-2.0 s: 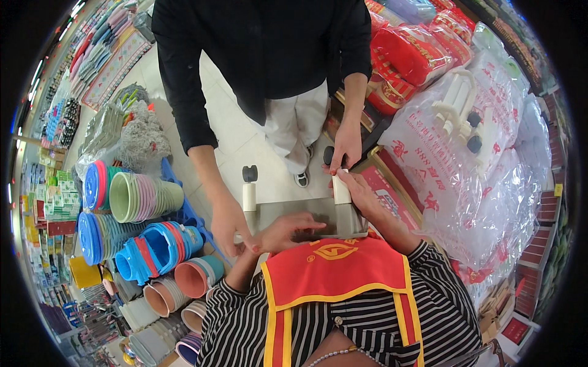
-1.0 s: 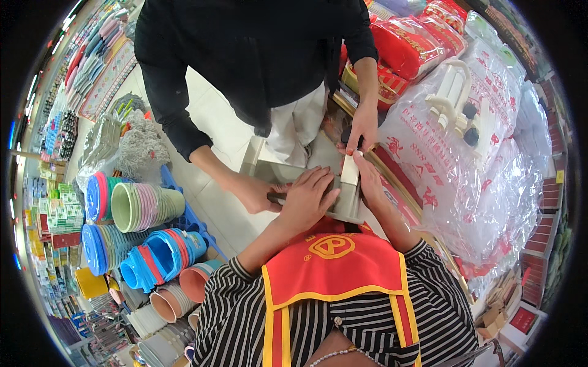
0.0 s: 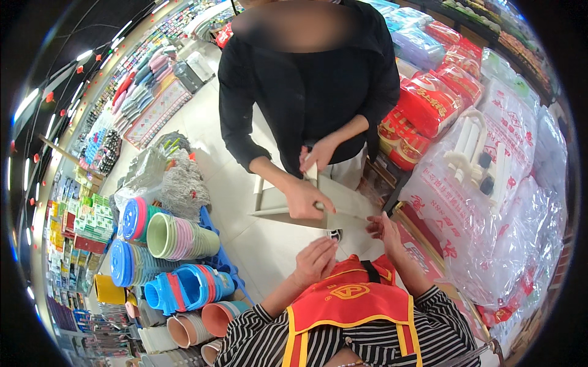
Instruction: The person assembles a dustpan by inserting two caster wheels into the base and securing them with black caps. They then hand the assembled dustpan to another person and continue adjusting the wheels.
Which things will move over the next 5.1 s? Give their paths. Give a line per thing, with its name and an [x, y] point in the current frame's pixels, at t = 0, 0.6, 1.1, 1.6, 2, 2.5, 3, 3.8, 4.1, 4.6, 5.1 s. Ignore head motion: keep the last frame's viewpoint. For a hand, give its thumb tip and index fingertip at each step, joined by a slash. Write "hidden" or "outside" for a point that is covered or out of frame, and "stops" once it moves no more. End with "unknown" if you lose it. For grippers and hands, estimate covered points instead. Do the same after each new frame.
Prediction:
grey-green plastic tray: [317, 204] [327, 216] [284, 203] stops
left hand: [331, 252]/[336, 245] [349, 273]/[357, 265] [348, 272]/[354, 266] stops
right hand: [385, 212]/[368, 219] [383, 224]/[367, 234] [377, 227]/[363, 237] [375, 231]/[362, 242] [373, 231]/[360, 242] [374, 230]/[361, 241] [373, 230]/[360, 241] [372, 231]/[359, 242] stops

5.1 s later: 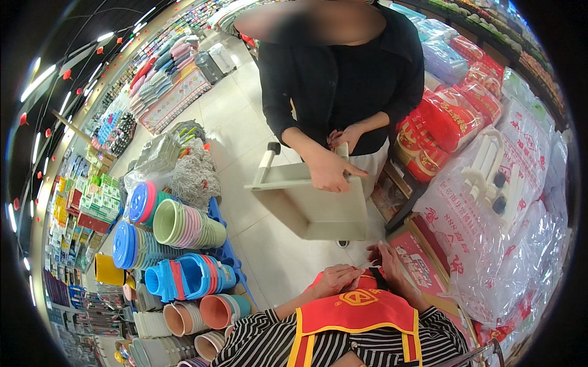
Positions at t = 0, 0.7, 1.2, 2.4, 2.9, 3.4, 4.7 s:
grey-green plastic tray: [314, 202] [314, 202] [314, 202] [314, 202] [351, 198] [402, 220] [404, 244]
white leg with black caster wheel: [341, 150] [341, 150] [341, 150] [341, 150] [392, 224] [406, 254] [317, 224]
left hand: [354, 276]/[363, 269] [356, 277]/[361, 271] [353, 276]/[362, 269] [359, 276]/[359, 254] [375, 265]/[376, 260] [371, 275]/[373, 269] [300, 222]/[317, 213]
right hand: [382, 242]/[368, 251] [382, 241]/[369, 250] [380, 241]/[367, 251] [378, 255]/[372, 270] [376, 264]/[369, 271] [391, 270]/[388, 274] [416, 269]/[405, 266]

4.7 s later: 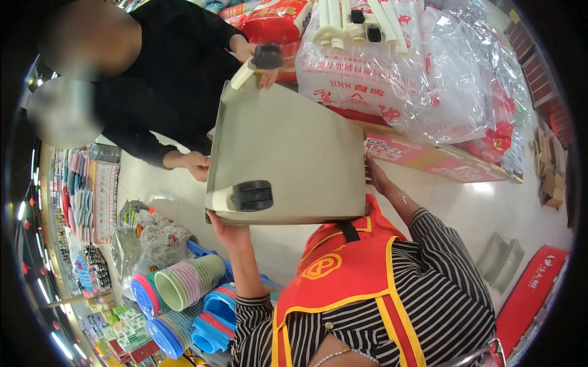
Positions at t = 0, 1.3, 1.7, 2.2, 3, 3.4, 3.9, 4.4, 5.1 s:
grey-green plastic tray: [287, 156] [220, 220] [253, 228] [292, 240] [293, 230] [291, 231] [292, 241] [295, 240] [263, 263]
white leg with black caster wheel: [356, 23] [356, 23] [356, 23] [366, 20] outside [380, 15] [347, 95] [340, 135] [321, 197]
white leg with black caster wheel: [243, 196] [138, 239] [207, 248] [225, 249] [255, 250] [251, 255] [252, 252] [241, 250] [224, 255]
left hand: [205, 214]/[213, 194] [247, 263]/[252, 245] [231, 264]/[234, 254] [258, 263]/[261, 262] [260, 252]/[261, 248] [261, 257]/[261, 251] [264, 271]/[263, 256] [277, 271]/[275, 254] [290, 267]/[298, 246]
right hand: [366, 156]/[357, 162] [288, 187]/[284, 198] [283, 210]/[284, 221] [371, 22]/[379, 22] outside [382, 7]/[376, 6] [344, 86]/[340, 76] [328, 134]/[324, 131] [322, 203]/[310, 181]

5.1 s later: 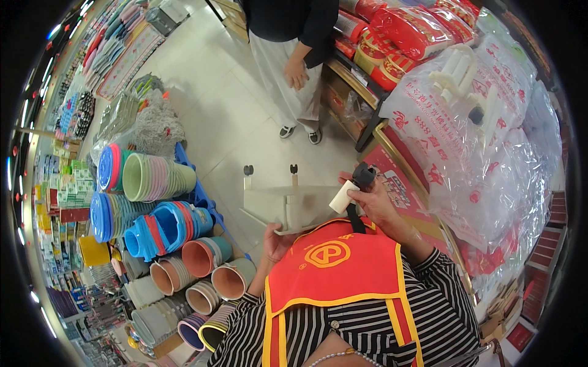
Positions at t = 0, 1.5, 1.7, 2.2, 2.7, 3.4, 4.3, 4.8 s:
grey-green plastic tray: [292, 207] [292, 198] [292, 198] [282, 177] [234, 175] [237, 216] [225, 234] [239, 247]
white leg with black caster wheel: [353, 187] [317, 173] [318, 174] [305, 141] [277, 107] [296, 170] [322, 222] [296, 256]
white leg with black caster wheel: [248, 176] [248, 150] [248, 149] [245, 112] [244, 98] [236, 144] [231, 163] [251, 190]
left hand: [278, 226]/[294, 213] [288, 226]/[302, 214] [288, 226]/[303, 214] [248, 181]/[266, 168] [209, 139]/[223, 129] [226, 195]/[228, 178] [228, 226]/[237, 202] [249, 234]/[254, 210]
right hand: [350, 193]/[351, 169] [317, 173]/[307, 156] [315, 176]/[309, 163] [298, 151]/[297, 132] [264, 113]/[270, 96] [283, 179]/[286, 158] [308, 229]/[287, 220] [303, 264]/[297, 245]

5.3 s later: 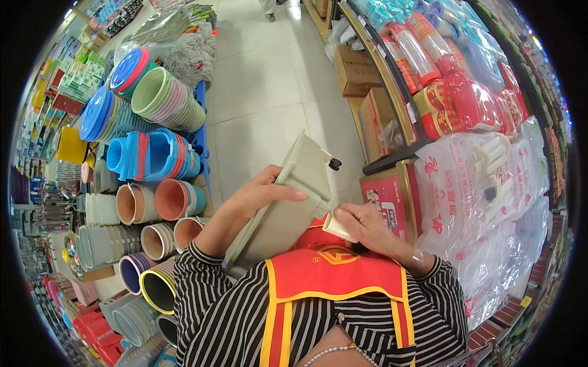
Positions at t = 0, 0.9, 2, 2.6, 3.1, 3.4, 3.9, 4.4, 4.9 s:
grey-green plastic tray: [287, 206] [286, 208] [285, 199] [285, 190] [287, 190] [294, 189] [293, 183] [302, 168] [316, 189]
white leg with black caster wheel: [342, 228] [344, 220] [344, 207] [345, 203] [351, 210] [354, 218] [350, 212] [356, 200] [374, 228]
white leg with black caster wheel: [332, 161] [325, 165] [316, 154] [319, 146] [324, 144] [332, 140] [339, 133] [367, 136] [384, 163]
left hand: [305, 196]/[299, 177] [310, 199]/[302, 181] [314, 182]/[308, 170] [301, 177]/[299, 168] [305, 182]/[300, 169] [312, 191]/[309, 175] [304, 178]/[303, 171] [312, 145]/[302, 140] [326, 161]/[334, 163]
right hand: [338, 213]/[339, 223] [339, 227]/[343, 204] [333, 216]/[346, 191] [343, 216]/[338, 183] [352, 219]/[350, 203] [354, 223]/[351, 213] [351, 218]/[350, 210] [364, 201]/[351, 201] [390, 220]/[365, 233]

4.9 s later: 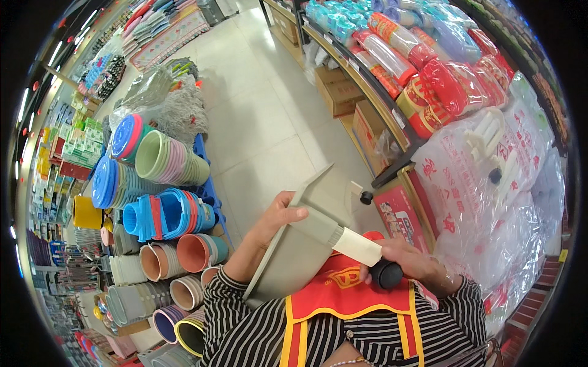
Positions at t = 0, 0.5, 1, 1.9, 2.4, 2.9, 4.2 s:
grey-green plastic tray: [301, 234] [306, 225] [304, 183] [379, 194] [379, 262] [364, 276] [367, 273]
white leg with black caster wheel: [367, 256] [370, 243] [382, 141] [386, 136] [382, 201] [350, 225] [346, 224]
white leg with black caster wheel: [362, 194] [372, 186] [373, 112] hidden hidden hidden hidden
left hand: [304, 207]/[316, 205] [311, 200]/[321, 194] [271, 116]/[277, 112] [357, 196]/[359, 183] [316, 303]/[339, 275] [305, 228]/[308, 240] [346, 205]/[360, 215]
right hand: [381, 245]/[360, 262] [379, 255]/[367, 248] [390, 147]/[385, 112] [390, 108]/[373, 114] [375, 199]/[360, 209] [354, 213]/[338, 232] [350, 226]/[349, 239]

